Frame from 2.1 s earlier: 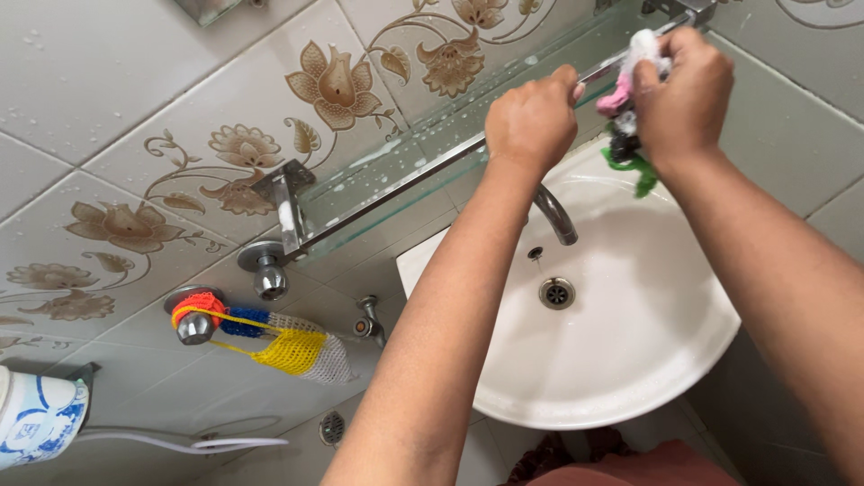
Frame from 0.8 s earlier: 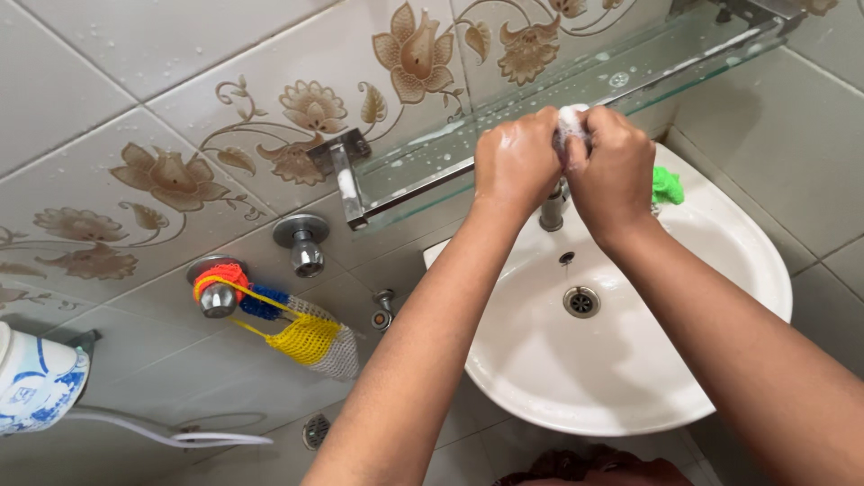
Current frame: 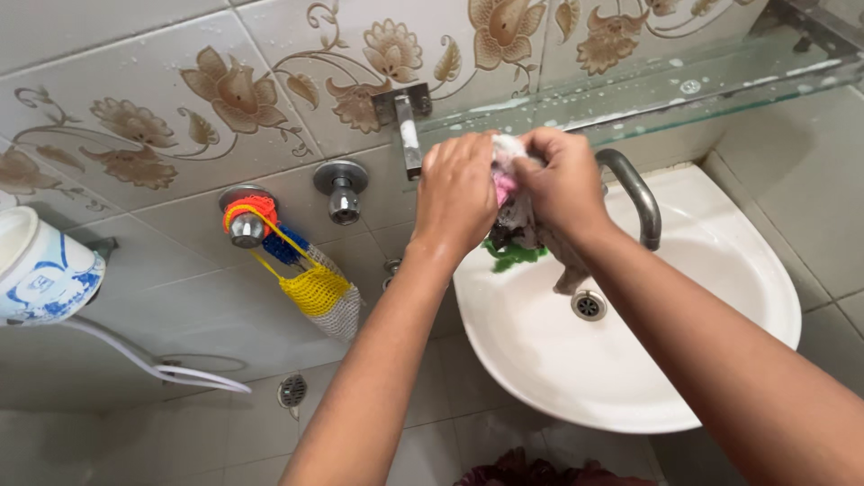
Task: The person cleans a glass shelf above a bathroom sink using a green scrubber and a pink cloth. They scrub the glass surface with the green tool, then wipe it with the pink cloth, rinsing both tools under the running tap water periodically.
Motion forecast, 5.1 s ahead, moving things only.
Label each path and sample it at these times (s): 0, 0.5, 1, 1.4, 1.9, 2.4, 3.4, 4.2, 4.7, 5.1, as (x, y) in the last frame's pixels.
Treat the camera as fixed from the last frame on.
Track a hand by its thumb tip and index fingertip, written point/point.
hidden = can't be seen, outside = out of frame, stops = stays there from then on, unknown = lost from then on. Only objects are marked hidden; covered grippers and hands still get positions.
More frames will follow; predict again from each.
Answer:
bundle of pink, white and green cloth with scrubber: (513, 200) (533, 164) (566, 176) (585, 173) (610, 176) (569, 192) (786, 147) (603, 184) (763, 137) (809, 137)
left hand: (494, 169)/(495, 133) (519, 153)/(508, 129) (495, 133)/(494, 121) (505, 139)/(495, 152) (521, 132)/(509, 154) (514, 134)/(503, 157) (518, 130)/(504, 156) (509, 128)/(490, 158) stops
right hand: (512, 158)/(513, 160) (525, 125)/(536, 111) (524, 159)/(529, 140) (537, 148)/(539, 145) (567, 147)/(569, 135) (541, 152)/(543, 133) (784, 107)/(799, 84) (567, 151)/(571, 131) (745, 109)/(762, 88) (810, 99)/(828, 79)

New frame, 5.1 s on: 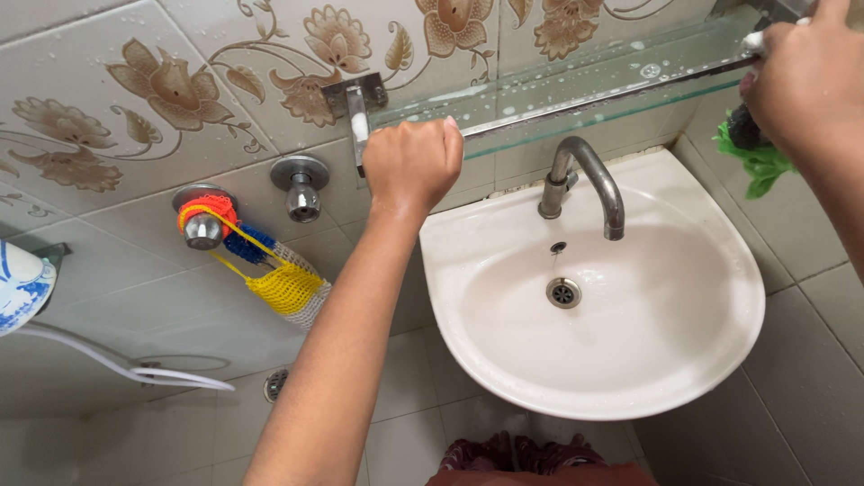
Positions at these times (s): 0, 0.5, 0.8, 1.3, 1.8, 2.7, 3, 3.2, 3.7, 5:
bundle of pink, white and green cloth with scrubber: (756, 119) (728, 139) (676, 152) (604, 170) (563, 182) (602, 174) (764, 50) (730, 21) (707, 41) (704, 49)
left hand: (450, 122)/(436, 155) (451, 122)/(438, 158) (450, 120)/(436, 158) (448, 122)/(434, 159) (448, 119)/(434, 158) (570, 114)/(552, 136) (690, 67)/(662, 90) (698, 69)/(671, 89) (699, 64)/(665, 88) (694, 66)/(658, 91)
right hand: (755, 80)/(771, 59) (734, 83)/(753, 73) (660, 98)/(676, 84) (563, 124)/(577, 104) (508, 137)/(516, 122) (606, 120)/(603, 95) outside outside outside (667, 14)/outside

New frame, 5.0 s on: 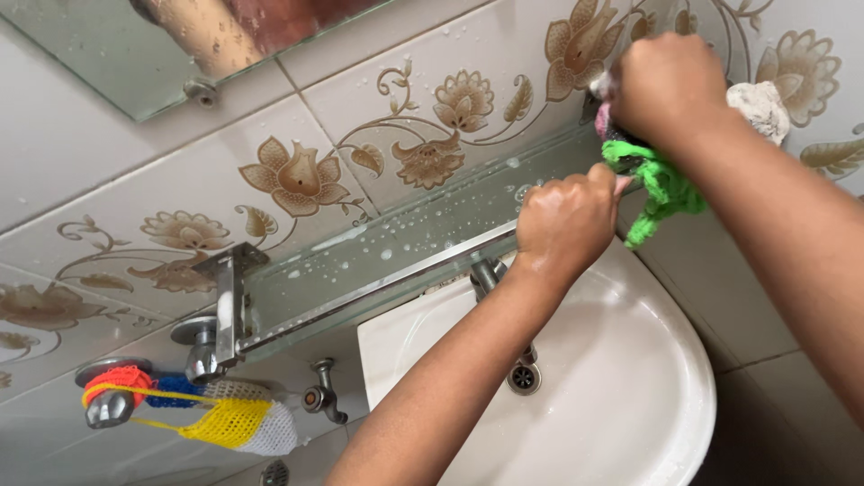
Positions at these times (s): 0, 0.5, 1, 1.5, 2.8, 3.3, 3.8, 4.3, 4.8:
bundle of pink, white and green cloth with scrubber: (645, 149) (643, 152) (645, 152) (641, 150) (574, 186) (333, 199) (363, 206) (391, 210) (378, 220)
left hand: (626, 182)/(591, 201) (628, 185)/(591, 205) (633, 188)/(600, 201) (631, 184)/(595, 197) (499, 269)/(476, 261) (398, 280)/(394, 270) (425, 286)/(407, 237) (425, 284)/(403, 235) (423, 288)/(397, 237)
right hand: (609, 110)/(626, 89) (622, 103)/(639, 93) (614, 120)/(634, 106) (619, 103)/(632, 95) (532, 183)/(523, 149) (258, 242)/(221, 225) (278, 243)/(274, 236) (300, 229)/(302, 220) (286, 249)/(275, 234)

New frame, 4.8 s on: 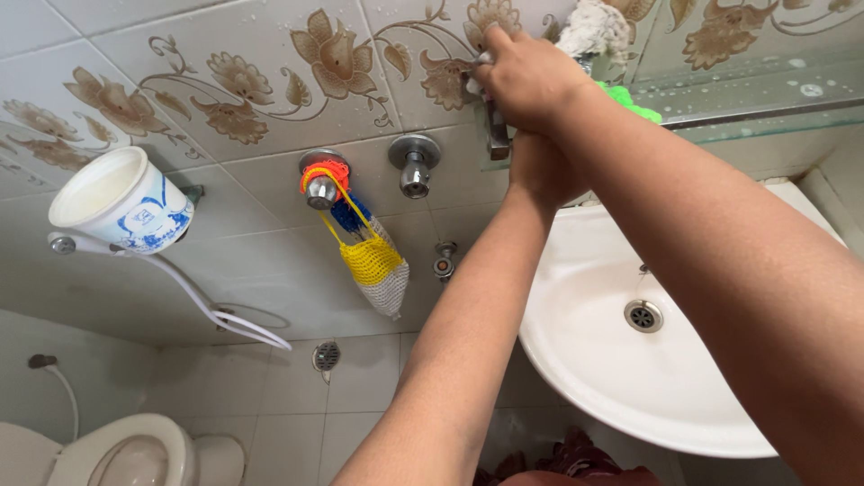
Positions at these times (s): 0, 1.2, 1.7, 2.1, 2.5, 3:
bundle of pink, white and green cloth with scrubber: (587, 61) (584, 67) (575, 71) (566, 73) (568, 73) (565, 63)
left hand: (607, 139)/(590, 89) (620, 126)/(596, 134) (613, 118)/(589, 131) (610, 120)/(586, 133) (606, 117)/(589, 130) (597, 119)/(589, 131)
right hand: (498, 88)/(486, 80) (504, 81)/(508, 78) (500, 89)/(502, 82) (488, 92)/(490, 85) (493, 89)/(495, 83) (489, 90)/(486, 77)

